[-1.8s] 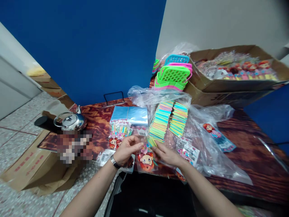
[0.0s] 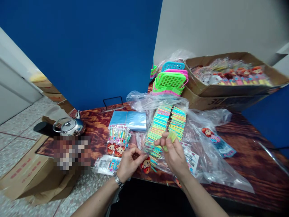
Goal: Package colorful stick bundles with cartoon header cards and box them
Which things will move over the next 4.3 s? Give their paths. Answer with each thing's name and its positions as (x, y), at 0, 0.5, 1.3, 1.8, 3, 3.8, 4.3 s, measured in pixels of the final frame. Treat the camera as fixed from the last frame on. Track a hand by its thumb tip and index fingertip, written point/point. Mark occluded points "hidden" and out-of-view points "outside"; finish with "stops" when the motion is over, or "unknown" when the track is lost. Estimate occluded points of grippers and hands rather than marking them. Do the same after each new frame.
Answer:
clear cartoon-printed bag: (147, 158) (150, 162) (148, 156) (145, 148) (128, 141) (121, 144) (121, 144)
bundle of colorful sticks: (170, 140) (167, 141) (150, 150) (146, 147) (129, 139) hidden hidden
clear cartoon-printed bag: hidden hidden hidden hidden (183, 164) (152, 165) (154, 164)
left hand: (146, 154)/(143, 157) (152, 157)/(149, 160) (148, 155)/(149, 153) (140, 151)/(141, 152) (133, 140)/(133, 136) (158, 154)/(154, 159) (157, 157)/(155, 160)
right hand: (168, 139)/(162, 138) (165, 140)/(156, 137) (156, 151)/(152, 147) (155, 149)/(151, 141) (188, 143)/(188, 144) (189, 146)/(185, 145) (161, 147)/(162, 150)

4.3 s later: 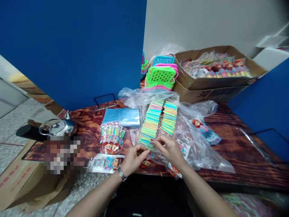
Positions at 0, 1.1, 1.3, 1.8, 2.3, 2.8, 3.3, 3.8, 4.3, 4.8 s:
clear cartoon-printed bag: (148, 158) (133, 172) (132, 176) (132, 193) (134, 193) (134, 191) (135, 186) (145, 147) (150, 164) (150, 157)
bundle of colorful sticks: hidden hidden hidden hidden hidden hidden (143, 146) (149, 137) (154, 133) (172, 130)
left hand: (149, 150)/(148, 154) (132, 160)/(126, 162) (132, 165)/(127, 166) (137, 187)/(132, 184) (138, 187)/(134, 184) (140, 187)/(136, 184) (140, 181)/(136, 180) (142, 137)/(139, 140) (144, 149)/(143, 150) (150, 151)/(144, 153)
right hand: (153, 141)/(154, 144) (149, 157)/(146, 157) (151, 153)/(148, 152) (146, 158)/(146, 160) (150, 152)/(150, 154) (147, 150)/(147, 149) (148, 147)/(146, 149) (145, 140)/(143, 140) (153, 133)/(150, 135) (171, 128)/(165, 126)

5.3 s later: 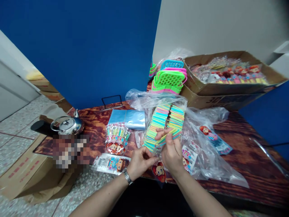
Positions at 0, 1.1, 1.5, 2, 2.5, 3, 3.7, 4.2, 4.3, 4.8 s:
clear cartoon-printed bag: (158, 164) (128, 146) (117, 140) stops
bundle of colorful sticks: (168, 136) (129, 139) (116, 133) (117, 134) hidden hidden hidden hidden hidden hidden
clear cartoon-printed bag: (185, 156) (185, 156) (185, 156) (186, 156) (167, 155) (147, 148) (136, 147) (135, 148) stops
left hand: (159, 158)/(151, 158) (129, 142)/(127, 144) (116, 133)/(111, 128) (115, 131)/(111, 126) (167, 146)/(168, 144) (146, 141)/(145, 142) (132, 139)/(128, 141) stops
right hand: (170, 134)/(161, 133) (164, 142)/(161, 134) (190, 147)/(192, 142) (192, 143)/(193, 141) (180, 143)/(180, 143) (153, 134)/(151, 134) (151, 155)/(153, 156) (151, 153)/(152, 153) (152, 153)/(151, 153) (154, 150)/(152, 149)

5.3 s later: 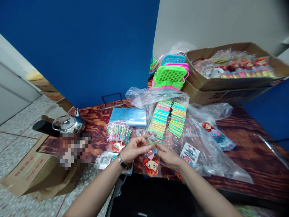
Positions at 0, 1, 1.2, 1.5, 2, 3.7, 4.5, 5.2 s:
clear cartoon-printed bag: (151, 158) (151, 161) (152, 158) (153, 159) (151, 151) (119, 140) (117, 141) (117, 141)
bundle of colorful sticks: (154, 145) (169, 141) (174, 132) (169, 135) (156, 144) (118, 132) hidden hidden
clear cartoon-printed bag: (189, 157) (189, 157) (189, 157) (189, 157) (189, 157) (188, 159) (183, 156) (155, 172)
left hand: (151, 147)/(146, 148) (151, 153)/(146, 155) (153, 152)/(149, 155) (154, 152)/(151, 155) (152, 150)/(150, 151) (118, 131)/(114, 125) (181, 152)/(180, 142) (156, 172)/(151, 173)
right hand: (152, 147)/(149, 149) (165, 142)/(159, 141) (171, 135)/(161, 131) (167, 134)/(157, 132) (161, 145)/(157, 133) (193, 144)/(191, 145) (196, 145)/(189, 143) (154, 148)/(153, 142)

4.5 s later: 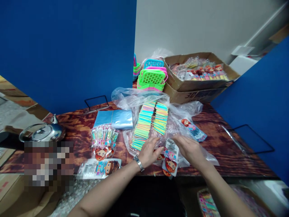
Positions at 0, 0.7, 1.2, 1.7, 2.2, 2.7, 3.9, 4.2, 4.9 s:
clear cartoon-printed bag: (165, 152) (141, 172) (140, 171) (133, 163) (134, 154) (142, 169) (140, 169) (140, 168) (132, 166)
bundle of colorful sticks: hidden hidden (136, 145) (138, 144) (138, 148) (147, 140) (146, 151) (149, 151) (147, 151)
left hand: (163, 148)/(163, 139) (142, 171)/(138, 173) (142, 170)/(138, 172) (133, 156)/(129, 159) (132, 146)/(129, 148) (138, 161)/(137, 160) (137, 162)/(137, 160) (138, 163)/(136, 161) (130, 160)/(126, 161)
right hand: (175, 140)/(170, 139) (140, 148)/(139, 143) (142, 146)/(140, 147) (141, 144)/(139, 145) (134, 151)/(133, 150) (143, 142)/(141, 142) (142, 151)/(138, 153) stops

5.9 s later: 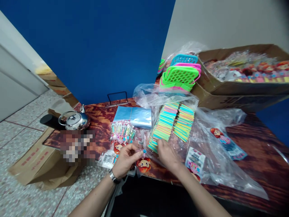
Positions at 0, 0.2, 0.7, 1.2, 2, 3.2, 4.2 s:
clear cartoon-printed bag: (144, 159) (149, 159) (157, 158) (155, 153) (121, 141) stops
bundle of colorful sticks: (158, 143) (169, 136) (176, 139) (157, 147) (122, 132) hidden hidden
clear cartoon-printed bag: (195, 165) (195, 165) (195, 165) (195, 165) (195, 165) (181, 157) (157, 180)
left hand: (143, 152)/(139, 154) (151, 155)/(147, 156) (158, 157)/(155, 158) (155, 155)/(155, 152) (123, 134)/(118, 128) (174, 155)/(176, 160) (160, 176)/(154, 175)
right hand: (158, 146)/(155, 146) (167, 137)/(163, 136) (171, 137)/(163, 136) (167, 148)/(163, 142) (198, 151)/(200, 144) (187, 151)/(188, 153) (162, 140)/(162, 133)

